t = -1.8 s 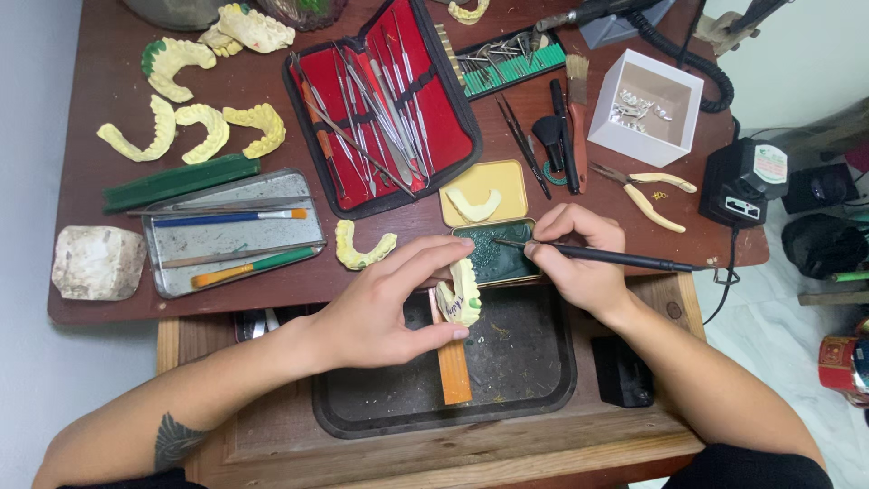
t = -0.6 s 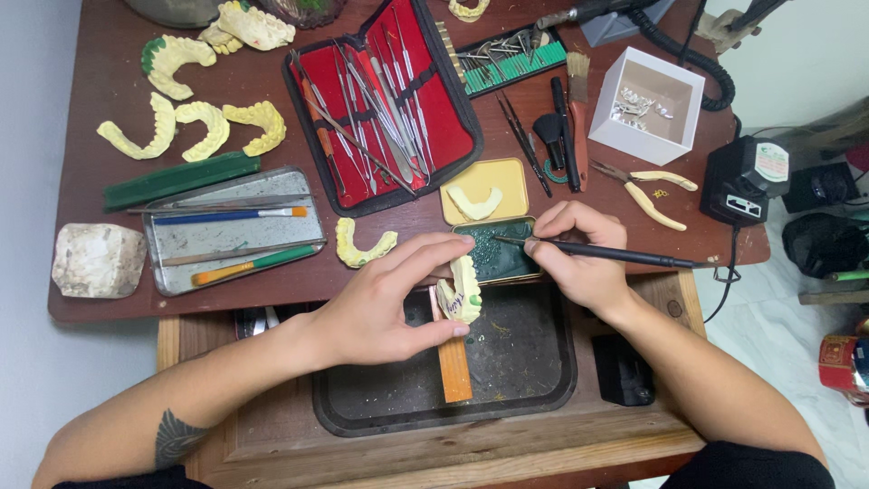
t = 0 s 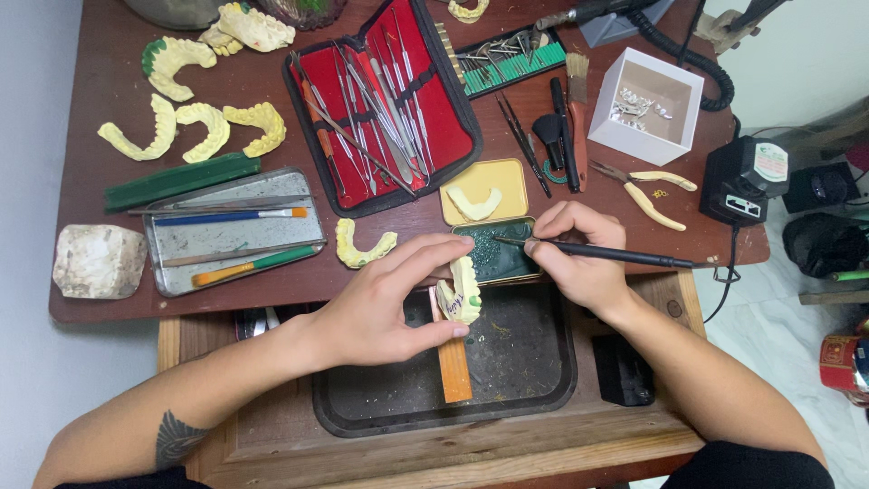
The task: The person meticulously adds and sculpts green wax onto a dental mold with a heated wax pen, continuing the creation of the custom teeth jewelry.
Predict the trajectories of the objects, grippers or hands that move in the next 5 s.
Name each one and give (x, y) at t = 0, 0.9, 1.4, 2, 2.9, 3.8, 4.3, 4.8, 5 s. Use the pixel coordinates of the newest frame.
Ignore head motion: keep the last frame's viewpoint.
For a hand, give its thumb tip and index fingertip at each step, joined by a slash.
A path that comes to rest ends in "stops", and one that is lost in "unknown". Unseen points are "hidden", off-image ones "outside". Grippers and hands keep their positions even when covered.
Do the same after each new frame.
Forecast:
yellow dental mold with green wax on one tooth: (463, 289) (463, 288) (463, 290) (463, 289) (463, 289) (463, 305) (455, 335) (455, 342) (454, 343)
black heated wax pen: (604, 253) (604, 253) (604, 253) (605, 254) (604, 254) (652, 301) (646, 324) (650, 337) (649, 334)
left hand: (464, 329)/(469, 246) (467, 328)/(471, 246) (465, 327)/(469, 245) (463, 328)/(471, 246) (465, 328)/(472, 246) (469, 345)/(471, 250) (457, 373)/(454, 283) (458, 387)/(453, 286) (457, 391)/(453, 286)
right hand: (527, 238)/(538, 239) (528, 238)/(538, 239) (527, 238)/(538, 237) (527, 238)/(539, 237) (527, 237)/(540, 239) (569, 318)/(591, 289) (571, 342)/(578, 323) (562, 357)/(575, 339) (562, 358)/(573, 339)

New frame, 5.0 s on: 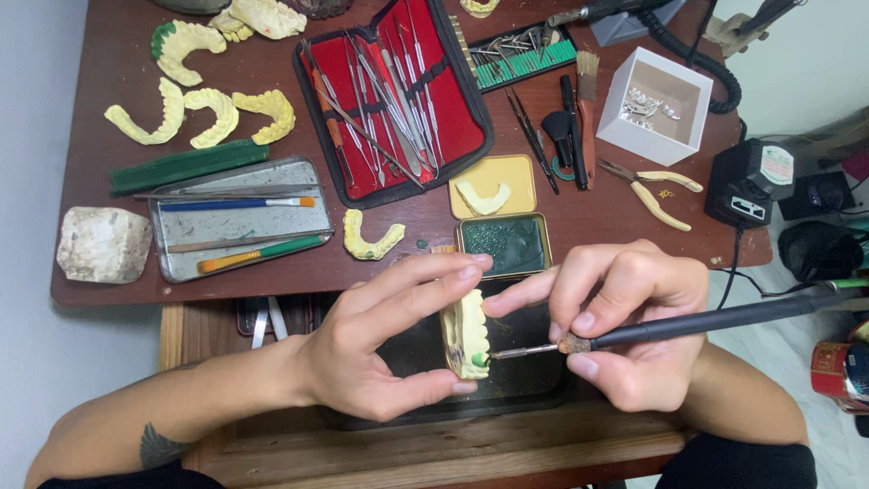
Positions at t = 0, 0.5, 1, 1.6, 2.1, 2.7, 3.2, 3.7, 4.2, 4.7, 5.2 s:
left hand: (468, 383)/(469, 276) (470, 382)/(469, 279) (470, 384)/(469, 280) (471, 386)/(470, 282) (472, 383)/(469, 285) (472, 385)/(469, 287) stops

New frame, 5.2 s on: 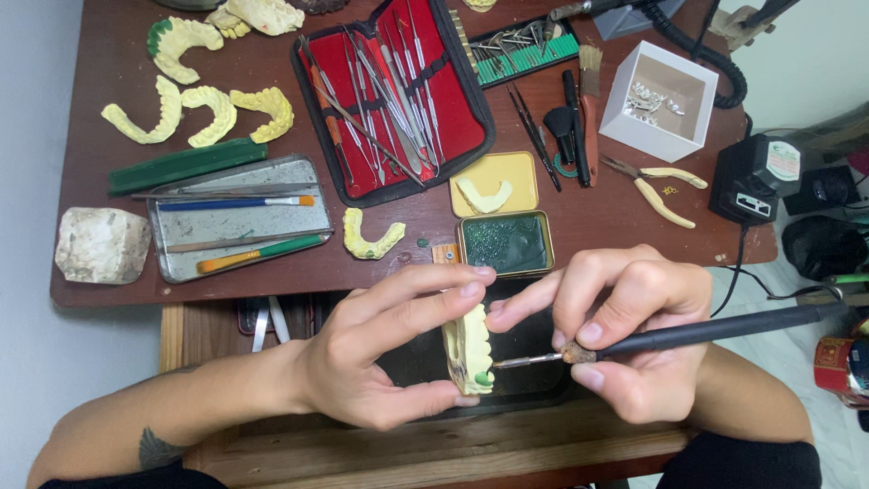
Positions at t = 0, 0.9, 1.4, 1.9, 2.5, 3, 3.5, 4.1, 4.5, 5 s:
yellow dental mold with green wax on one tooth: (470, 348) (471, 350) (465, 345) (452, 288) (463, 291) (465, 293) stops
black heated wax pen: (671, 336) (673, 334) (683, 336) (616, 234) (598, 245) (612, 245) stops
left hand: (470, 387)/(470, 296) (469, 389)/(472, 298) (472, 372)/(456, 317) (472, 306)/(438, 280) (470, 301)/(467, 282) (470, 304)/(475, 280) (468, 303)/(477, 276) (465, 304)/(478, 283) (465, 306)/(475, 289) (463, 306)/(473, 294)
right hand: (578, 360)/(596, 342) (584, 360)/(599, 341) (602, 359)/(615, 338) (534, 230)/(552, 220) (521, 228)/(533, 229) (532, 240)/(543, 243) stops

